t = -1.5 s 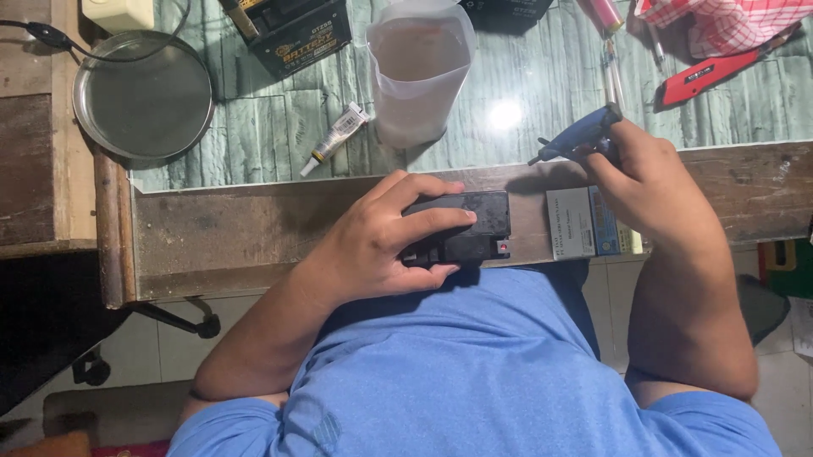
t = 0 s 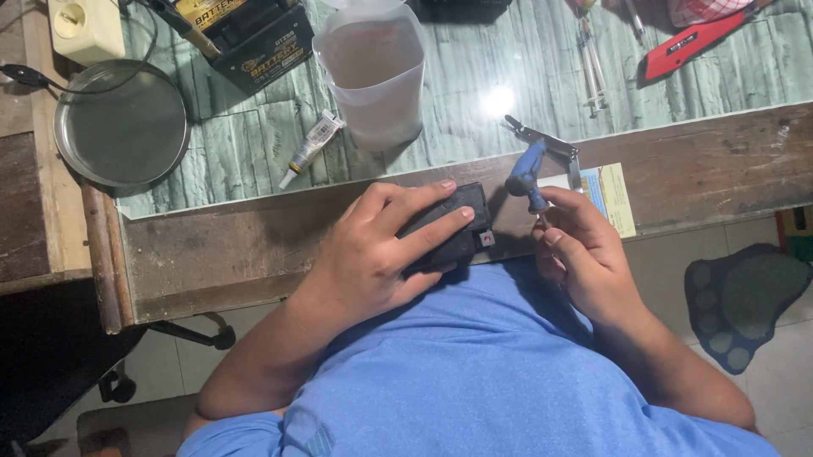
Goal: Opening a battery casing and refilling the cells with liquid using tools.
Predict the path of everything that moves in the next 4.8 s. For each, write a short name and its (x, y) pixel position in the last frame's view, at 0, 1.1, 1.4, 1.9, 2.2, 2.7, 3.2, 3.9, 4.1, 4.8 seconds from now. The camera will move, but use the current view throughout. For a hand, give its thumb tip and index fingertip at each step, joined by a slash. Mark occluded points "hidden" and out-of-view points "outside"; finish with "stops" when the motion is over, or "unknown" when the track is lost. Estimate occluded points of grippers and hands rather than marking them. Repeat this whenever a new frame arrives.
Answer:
small black battery: (438, 231) (440, 233) (441, 234) (438, 235) (431, 240) (382, 226) (388, 233) (398, 254) (396, 254) (410, 237)
blue T-handle wrench: (528, 175) (555, 154) (524, 180) (540, 167) (561, 140) (548, 137) (540, 136) (539, 141) (538, 142) (502, 194)
left hand: (445, 271)/(466, 211) (453, 271)/(464, 207) (448, 269)/(464, 209) (450, 272)/(462, 206) (450, 309)/(458, 211) (419, 302)/(391, 182) (426, 297)/(403, 169) (429, 289)/(405, 198) (431, 289)/(413, 205) (451, 256)/(401, 190)
right hand: (549, 230)/(536, 196) (566, 220)/(564, 183) (545, 238)/(539, 208) (555, 231)/(550, 195) (565, 209)/(570, 170) (557, 203)/(560, 163) (552, 205)/(555, 163) (553, 206)/(554, 167) (551, 209)/(551, 169) (541, 251)/(520, 214)

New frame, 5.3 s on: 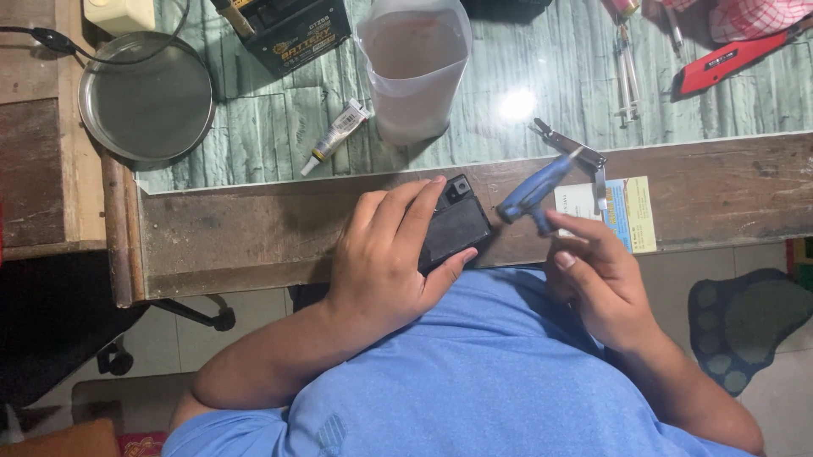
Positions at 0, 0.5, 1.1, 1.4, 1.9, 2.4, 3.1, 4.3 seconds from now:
blue T-handle wrench: (535, 196) (580, 172) (586, 180) (585, 200) (517, 227) (575, 199) (636, 107) (626, 98)
left hand: (476, 250)/(440, 182) (475, 251)/(452, 187) (476, 252)/(444, 192) (474, 250)/(437, 184) (469, 250)/(436, 179) (470, 251)/(443, 183) (474, 259)/(461, 189) (470, 263)/(465, 207)
right hand: (563, 257)/(548, 219) (588, 242)/(587, 199) (578, 252)/(590, 211) (582, 262)/(588, 228) (556, 264)/(538, 251) (589, 250)/(587, 225) (664, 170)/(653, 134) (573, 173)/(556, 130)

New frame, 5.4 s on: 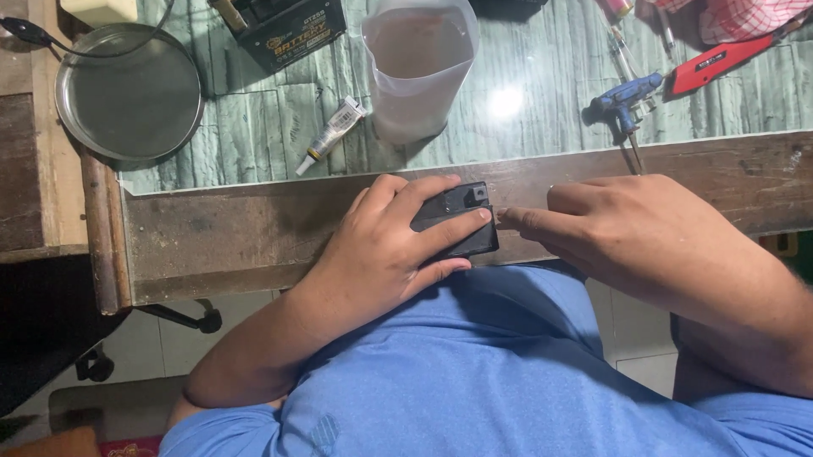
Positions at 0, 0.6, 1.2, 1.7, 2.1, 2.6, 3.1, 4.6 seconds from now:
metal nail clipper with file: (503, 218) (501, 219) (514, 221) (527, 223) (535, 218) (522, 218) (510, 223) (513, 225)
right hand: (545, 241)/(517, 218) (565, 236)/(526, 219) (561, 229)/(569, 259) (520, 236)/(503, 221) (546, 230)/(547, 223) (537, 223)/(521, 201) (561, 206)/(510, 203) (524, 220)/(511, 208)

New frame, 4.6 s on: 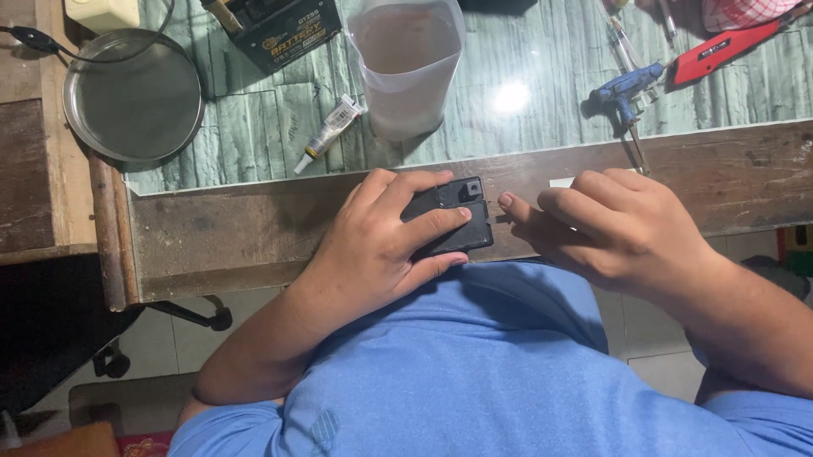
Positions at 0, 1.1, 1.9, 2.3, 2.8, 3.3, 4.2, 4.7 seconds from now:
metal nail clipper with file: (507, 218) (524, 222) (500, 230) (511, 213) (506, 217) (503, 214) (494, 218) (517, 218)
left hand: (469, 259)/(464, 213) (468, 259)/(464, 213) (469, 259)/(466, 212) (468, 259)/(466, 217) (465, 257)/(472, 239) (467, 258)/(456, 218) (457, 252)/(459, 238) (458, 251)/(458, 240)
right hand: (518, 213)/(503, 201) (531, 220)/(515, 201) (509, 222)/(507, 209) (526, 215)/(522, 200) (526, 220)/(516, 208) (524, 224)/(507, 205) (518, 219)/(521, 218) (521, 214)/(513, 218)

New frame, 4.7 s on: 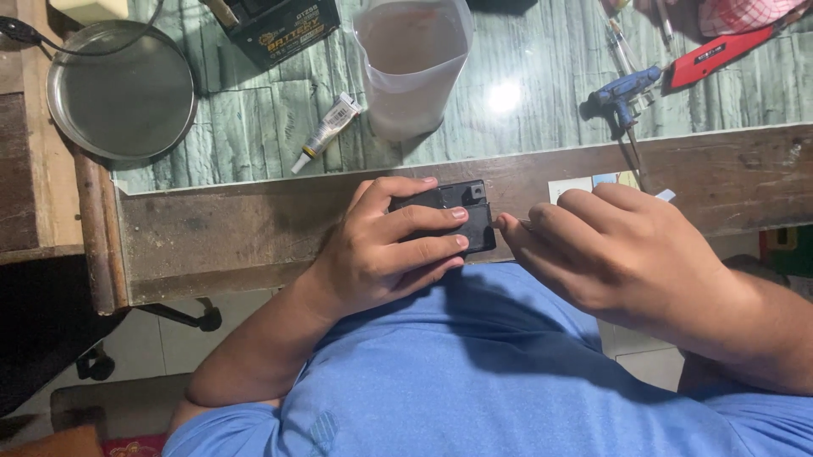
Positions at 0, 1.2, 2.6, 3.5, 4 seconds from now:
metal nail clipper with file: (523, 223) (531, 227) (582, 199) (538, 145) (538, 145)
red utility knife: (723, 52) (723, 52) (723, 52) (719, 58) outside
right hand: (525, 218)/(516, 222) (544, 236)/(505, 221) (554, 190)/(553, 177) (735, 76)/(710, 30) outside

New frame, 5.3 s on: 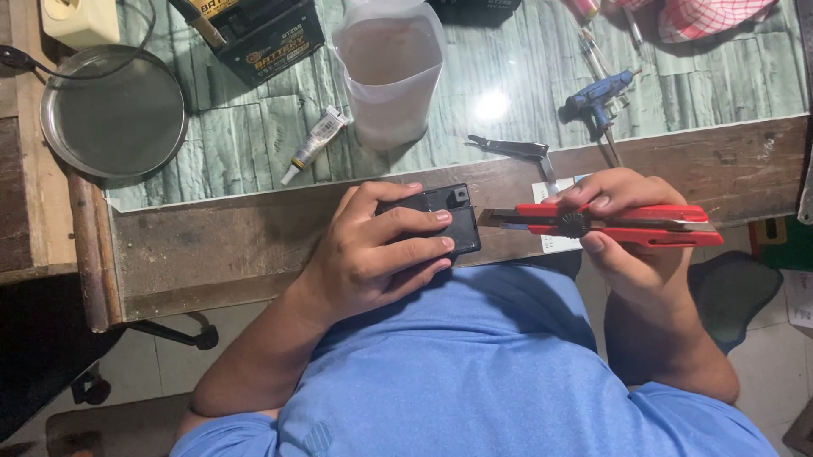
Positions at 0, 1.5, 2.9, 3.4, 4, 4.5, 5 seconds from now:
red utility knife: (612, 222) (605, 243) (604, 266) (605, 257) (604, 247) (601, 237) (608, 251)
right hand: (589, 235)/(598, 210) (579, 250)/(593, 224) (571, 278)/(587, 246) (575, 273)/(586, 237) (571, 266)/(585, 228) (570, 258)/(588, 217) (573, 262)/(586, 227)

